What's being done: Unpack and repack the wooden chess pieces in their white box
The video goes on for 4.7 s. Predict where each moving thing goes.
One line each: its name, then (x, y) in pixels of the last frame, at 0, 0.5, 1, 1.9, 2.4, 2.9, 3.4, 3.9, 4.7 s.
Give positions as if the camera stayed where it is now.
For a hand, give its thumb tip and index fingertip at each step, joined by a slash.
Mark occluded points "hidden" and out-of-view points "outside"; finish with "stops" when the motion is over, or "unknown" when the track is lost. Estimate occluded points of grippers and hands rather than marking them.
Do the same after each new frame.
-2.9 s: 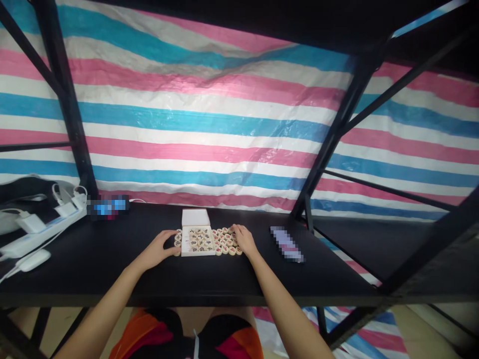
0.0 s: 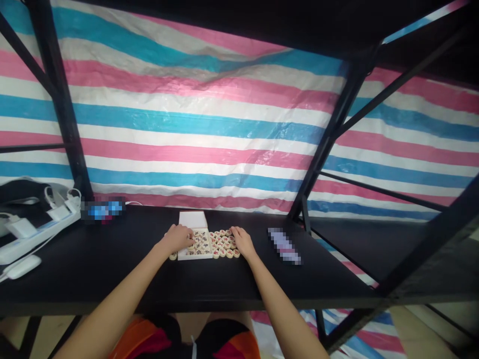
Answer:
round wooden chess piece: (190, 235) (179, 224) (168, 237) stops
round wooden chess piece: hidden hidden hidden hidden hidden hidden (189, 246) (160, 247) (166, 248)
left hand: (194, 241)/(191, 240) (184, 228)/(183, 228) (169, 247)/(166, 242) (168, 249)/(167, 231) (168, 247)/(169, 237) (173, 239)/(175, 234) (195, 242)/(190, 241) (160, 253)/(163, 251) (165, 251)/(170, 249)

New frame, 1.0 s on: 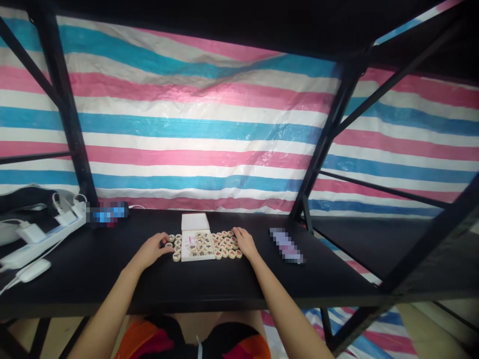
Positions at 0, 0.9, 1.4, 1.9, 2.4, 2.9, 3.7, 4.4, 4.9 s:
round wooden chess piece: hidden hidden hidden hidden (192, 247) (165, 249) (170, 250) hidden hidden
left hand: (173, 249)/(170, 243) (172, 251)/(171, 233) (172, 248)/(173, 239) (177, 240)/(179, 236) (198, 244)/(193, 242) (165, 255)/(167, 253) (169, 252)/(174, 250) (197, 254)/(195, 254) (186, 255)/(189, 256)

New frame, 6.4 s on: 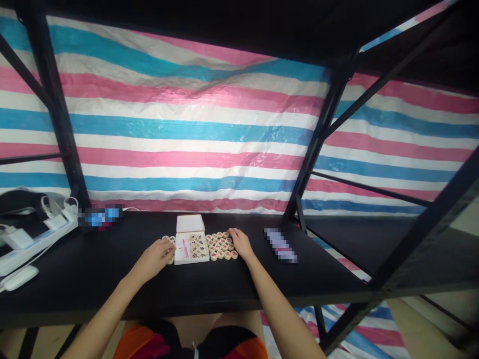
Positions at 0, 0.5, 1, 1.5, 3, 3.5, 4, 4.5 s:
round wooden chess piece: hidden (196, 237) (173, 224) (157, 239) stops
round wooden chess piece: hidden hidden hidden hidden (187, 262) (179, 275) (155, 246) (156, 245)
left hand: (174, 249)/(177, 252) (196, 244)/(197, 238) (177, 229)/(178, 227) (158, 242)/(161, 238) (177, 269)/(184, 265) (175, 282)/(179, 282) (154, 247)/(157, 247) (156, 235)/(162, 233)
right hand: (231, 229)/(227, 235) (232, 227)/(227, 234) (232, 228)/(227, 234) (232, 229)/(228, 235) (190, 270)/(186, 268) (198, 275)/(190, 269) (198, 269)/(192, 266) (197, 270)/(191, 269)

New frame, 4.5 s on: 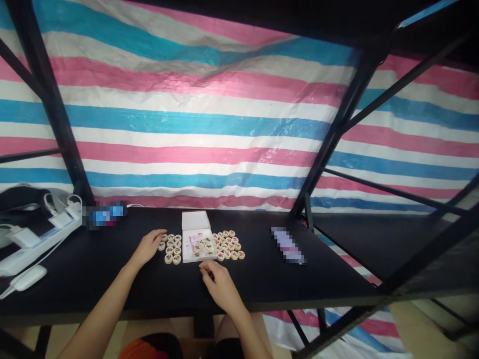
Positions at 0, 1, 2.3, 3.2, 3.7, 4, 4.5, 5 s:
round wooden chess piece: (197, 252) (195, 251) (202, 267) (161, 251) stops
round wooden chess piece: hidden hidden (195, 254) (195, 254) (195, 254) (195, 255) (193, 246) (161, 261)
left hand: (161, 234)/(166, 231) (161, 238)/(169, 238) (189, 273)/(197, 268) (156, 256)/(162, 250) (170, 253)/(175, 247) (199, 253)/(198, 258) (195, 250)/(198, 252) (162, 258)/(164, 261)
right hand: (204, 272)/(198, 271) (199, 249)/(194, 250) (210, 276)/(200, 268) (214, 270)/(207, 268) (214, 269)/(207, 265) (214, 270)/(206, 258) stops

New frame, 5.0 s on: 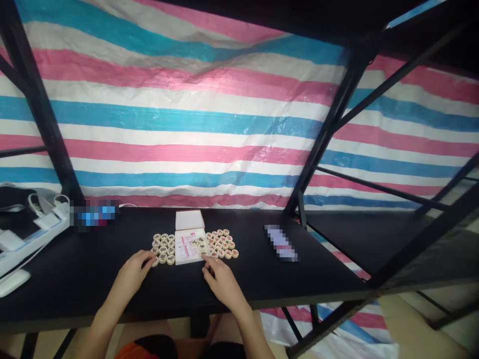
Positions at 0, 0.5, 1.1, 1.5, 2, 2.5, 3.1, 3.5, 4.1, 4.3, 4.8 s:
round wooden chess piece: (195, 242) (195, 242) (195, 242) (195, 242) (195, 242) (196, 238) (196, 271) stops
left hand: (155, 258)/(157, 262) (159, 262)/(160, 248) (170, 264)/(171, 234) (171, 261)/(170, 234) (149, 247)/(155, 250) (157, 248)/(161, 251) (161, 262)/(163, 264) (161, 267)/(163, 267) (165, 265)/(161, 264) (164, 265)/(160, 266) (170, 265)/(169, 270)
right hand: (207, 269)/(200, 257) (207, 269)/(200, 257) (207, 270)/(200, 258) (208, 270)/(200, 258) (202, 249)/(196, 242) (198, 242)/(196, 240) (199, 274)/(195, 272) (199, 273)/(195, 273) (200, 275)/(196, 270) (200, 275)/(195, 268) (200, 272)/(197, 273)

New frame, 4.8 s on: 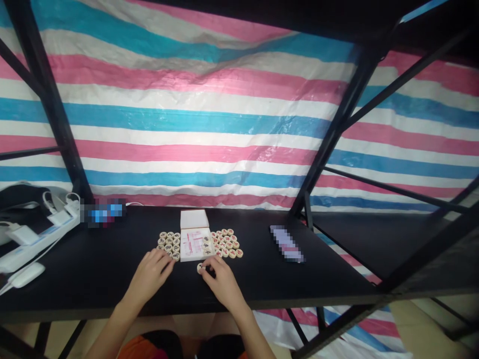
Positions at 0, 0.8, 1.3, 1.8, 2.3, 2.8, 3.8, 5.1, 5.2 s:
round wooden chess piece: (201, 268) (190, 270) (152, 243) (155, 235) stops
round wooden chess piece: hidden (206, 238) (206, 238) (206, 238) (206, 238) (206, 238) (150, 239) (154, 242) (154, 242)
left hand: (175, 262)/(174, 267) (187, 273)/(194, 261) (155, 246)/(157, 244) (153, 236)/(160, 235) (152, 235)/(157, 231) (179, 233)/(184, 231) (153, 238)/(153, 239) (208, 247)/(208, 245) (209, 248)/(206, 247)

